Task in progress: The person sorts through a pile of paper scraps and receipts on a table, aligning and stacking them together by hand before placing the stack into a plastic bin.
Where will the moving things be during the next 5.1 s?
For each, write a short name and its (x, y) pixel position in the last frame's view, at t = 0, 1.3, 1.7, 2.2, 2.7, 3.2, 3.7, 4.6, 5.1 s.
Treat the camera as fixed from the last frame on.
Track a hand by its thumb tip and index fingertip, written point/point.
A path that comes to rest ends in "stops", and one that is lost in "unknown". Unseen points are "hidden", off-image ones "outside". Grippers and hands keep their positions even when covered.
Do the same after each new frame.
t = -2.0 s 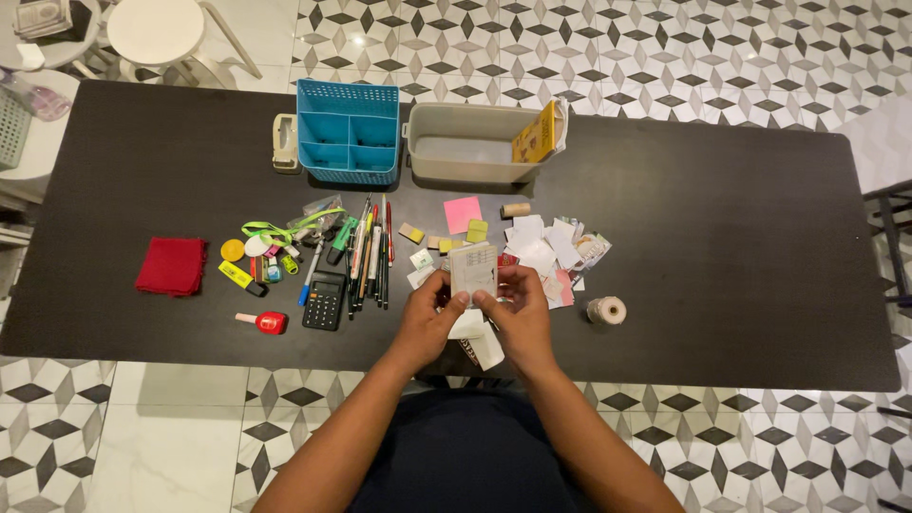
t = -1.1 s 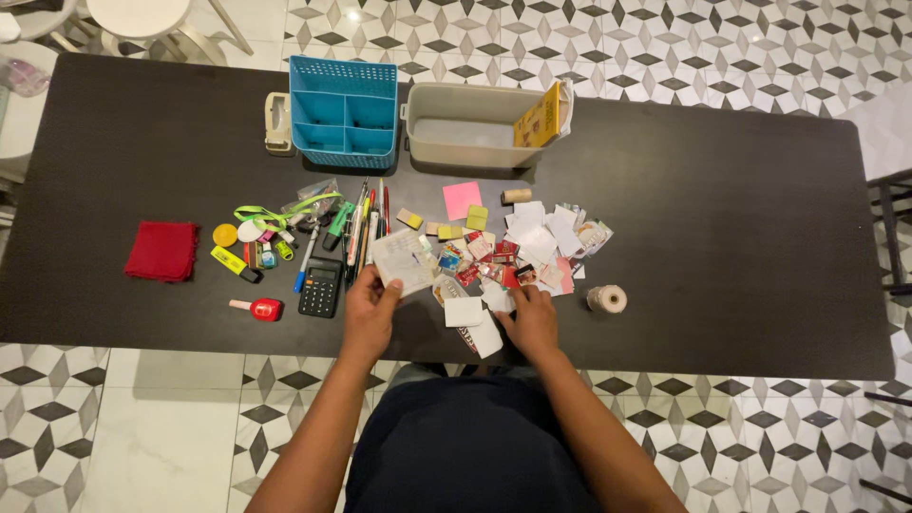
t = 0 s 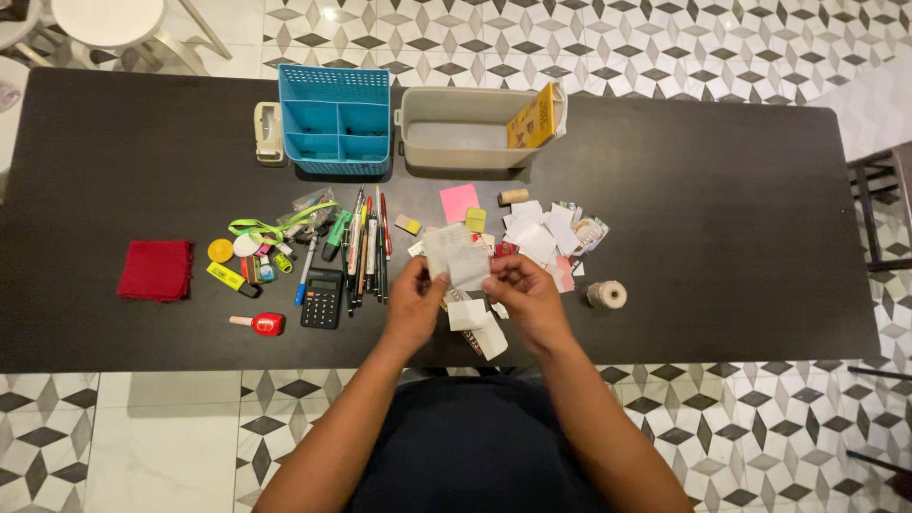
stack of white receipts: (450, 251) (459, 255) (446, 258) (426, 261) (423, 265) (413, 269) (436, 262) (454, 264) (448, 263)
grayish folded receipt: hidden hidden hidden (497, 299) (503, 293) (511, 269) (472, 273) (456, 261) (455, 263)
left hand: (447, 276)/(445, 271) (456, 281)/(455, 272) (440, 275)/(441, 275) (421, 279)/(423, 276) (419, 281)/(421, 277) (408, 287)/(411, 285) (438, 282)/(437, 283) (451, 286)/(450, 283) (441, 279)/(444, 273)
right hand: (488, 283)/(492, 270) (477, 277)/(490, 254) (496, 270)/(508, 253) (495, 318)/(513, 300) (518, 297)/(524, 294) (523, 281)/(532, 267) (489, 290)/(488, 277) (466, 283)/(476, 252) (473, 300)/(486, 257)

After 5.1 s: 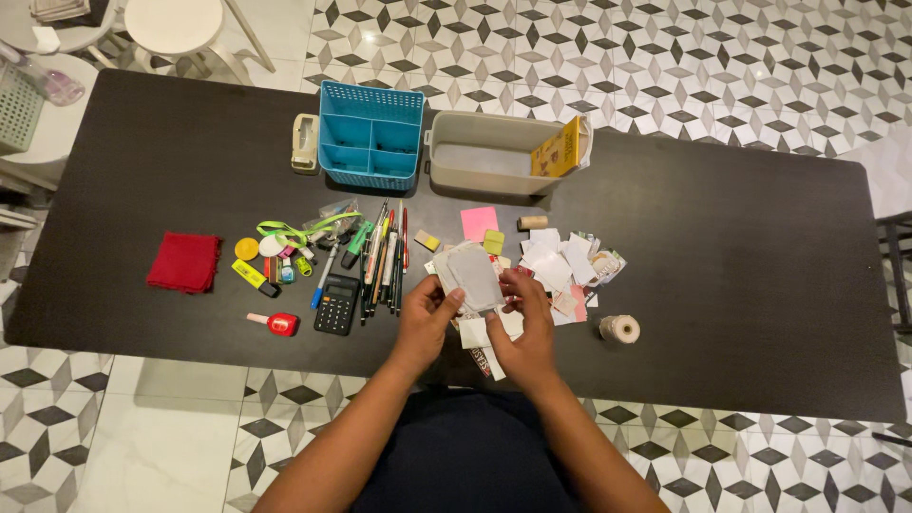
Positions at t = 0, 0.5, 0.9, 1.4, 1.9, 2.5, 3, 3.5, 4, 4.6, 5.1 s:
stack of white receipts: (469, 276) (470, 279) (479, 288) (478, 291) (476, 302) (439, 306) (414, 302) (422, 296) (486, 310) (546, 320) (567, 335)
white rectangular paper: (473, 332) (473, 332) (473, 332) (473, 332) (473, 332) (473, 332) (471, 324) (492, 298) (503, 321) hidden hidden
left hand: (461, 291)/(464, 285) (462, 298)/(463, 289) (476, 315)/(472, 305) (471, 307)/(472, 293) (468, 312)/(465, 311) (430, 321)/(435, 311) (407, 318)/(411, 307) (418, 310)/(420, 305) (478, 336)/(477, 317) (540, 337)/(541, 319) (567, 355)/(555, 337)
right hand: (491, 314)/(508, 273) (488, 320)/(498, 285) (491, 303)/(494, 274) (486, 307)/(492, 290) (484, 309)/(487, 296) (488, 308)/(489, 292) (486, 335)/(482, 323) (507, 299)/(502, 291) (511, 314)/(509, 298) (578, 322)/(568, 298) (574, 350)/(568, 328)

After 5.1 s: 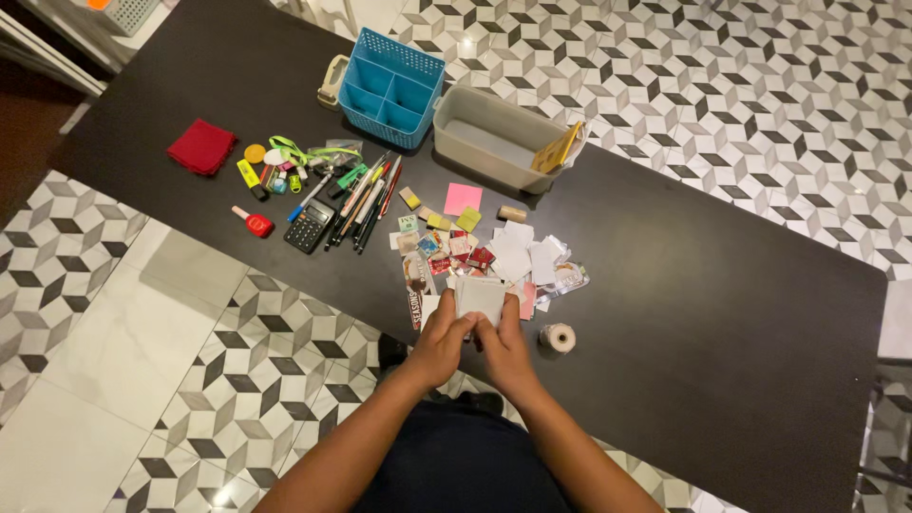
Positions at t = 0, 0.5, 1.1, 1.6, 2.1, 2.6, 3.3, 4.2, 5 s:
stack of white receipts: (479, 301) (484, 318) (484, 313) (461, 309) (361, 278) (359, 253) (376, 233) (410, 248) (397, 252)
white folded paper: (429, 309) (429, 309) (429, 309) (429, 309) (429, 309) (452, 287) (368, 226) hidden hidden
left hand: (468, 315)/(469, 300) (459, 310)/(472, 305) (460, 320)/(474, 315) (455, 331)/(463, 323) (358, 294)/(364, 287) (352, 267)/(361, 259) (363, 253)/(378, 241) (389, 260)/(405, 247) (370, 263)/(387, 267)
right hand: (479, 315)/(486, 297) (484, 330)/(488, 307) (484, 325)/(488, 306) (462, 321)/(467, 301) (446, 318)/(458, 290) (458, 299)/(459, 291) (394, 233)/(402, 211) (413, 250)/(423, 245) (401, 247)/(408, 244)

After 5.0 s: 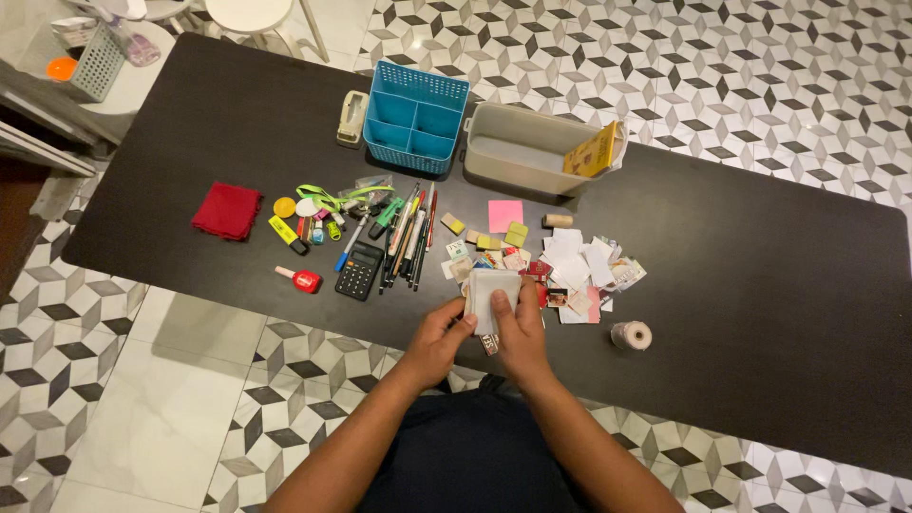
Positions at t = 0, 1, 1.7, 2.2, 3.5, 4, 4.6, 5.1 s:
stack of white receipts: (493, 298) (444, 285) (492, 285) (572, 293) (603, 271) (627, 269) (625, 276) (603, 274)
folded white receipt: hidden (663, 255) (663, 255) (666, 255) (652, 275) (637, 268) hidden hidden
left hand: (473, 316)/(483, 314) (436, 301)/(436, 293) (487, 299)/(487, 290) (570, 305)/(565, 300) (605, 284)/(598, 278) (625, 290)/(615, 280) (611, 266)/(608, 266) (596, 276)/(570, 254)
right hand: (498, 293)/(497, 286) (520, 304)/(528, 299) (562, 300)/(568, 298) (648, 283)/(658, 269) (654, 281)/(651, 268) (635, 278)/(641, 250) (637, 281)/(643, 246) (612, 282)/(609, 268)

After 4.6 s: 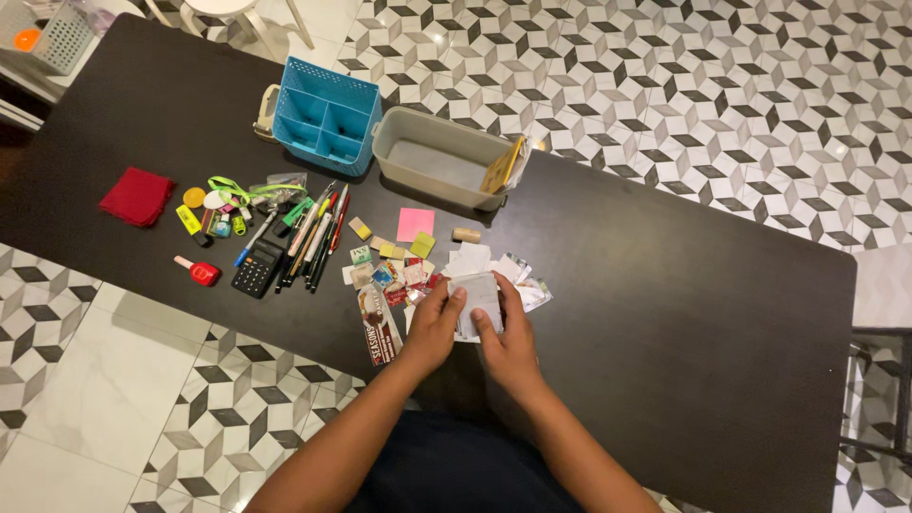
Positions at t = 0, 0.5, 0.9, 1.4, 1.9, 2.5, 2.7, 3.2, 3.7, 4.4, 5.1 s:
stack of white receipts: (475, 304) (457, 298) (434, 298) (424, 305) (419, 315) (390, 324) (388, 330) (384, 331) (393, 316) (342, 327) (369, 310)
thin white square receipt: hidden hidden hidden hidden hidden hidden hidden hidden hidden (477, 303) (513, 315)
card with a dark side: hidden hidden hidden hidden hidden hidden (477, 283) (479, 261) hidden hidden hidden
left hand: (462, 292)/(470, 289) (445, 300)/(437, 273) (423, 306)/(430, 285) (415, 322)/(420, 294) (415, 327)/(422, 309) (388, 336)/(394, 329) (385, 342)/(389, 331) (385, 345)/(389, 333) (392, 329)/(396, 320) (342, 339)/(348, 329) (369, 321)/(374, 311)
right hand: (477, 311)/(495, 274) (457, 308)/(464, 292) (433, 310)/(442, 291) (430, 316)/(432, 289) (424, 324)/(429, 290) (463, 300)/(473, 288) (468, 301)/(492, 290) (496, 276)/(500, 276) (484, 315)/(491, 322) (471, 314)/(480, 296) (510, 311)/(524, 303)

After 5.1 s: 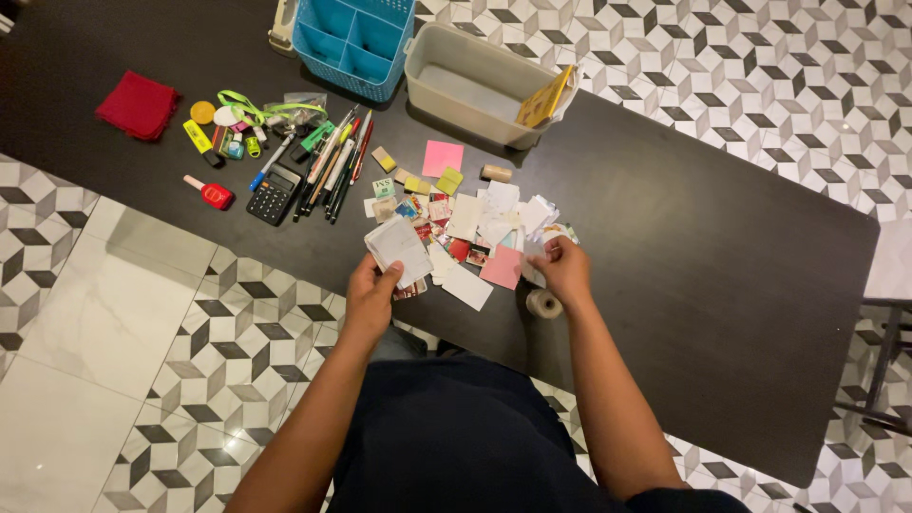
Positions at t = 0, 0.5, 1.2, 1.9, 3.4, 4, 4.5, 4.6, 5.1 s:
stack of white receipts: (398, 251) (427, 255) (436, 280) (388, 255) (427, 271) (432, 264) (473, 248) (472, 252) (419, 264)
thin white square receipt: (536, 266) (500, 276) (439, 279) hidden hidden hidden hidden hidden hidden
small printed receipt: hidden hidden hidden hidden (498, 209) (524, 212) (485, 247) (481, 252) (422, 263)
left hand: (398, 261)/(402, 252) (425, 269)/(427, 258) (428, 293)/(436, 276) (382, 275)/(391, 255) (421, 284)/(425, 264) (426, 276)/(426, 258) (466, 268)/(469, 245) (463, 271)/(468, 253) (405, 269)/(418, 255)
right hand: (532, 262)/(547, 255) (512, 264)/(511, 259) (450, 266)/(457, 252) (394, 242)/(407, 217) (494, 218)/(505, 204) (541, 205)/(543, 199) (501, 233)/(502, 221) (495, 236)/(496, 224) (432, 250)/(434, 240)

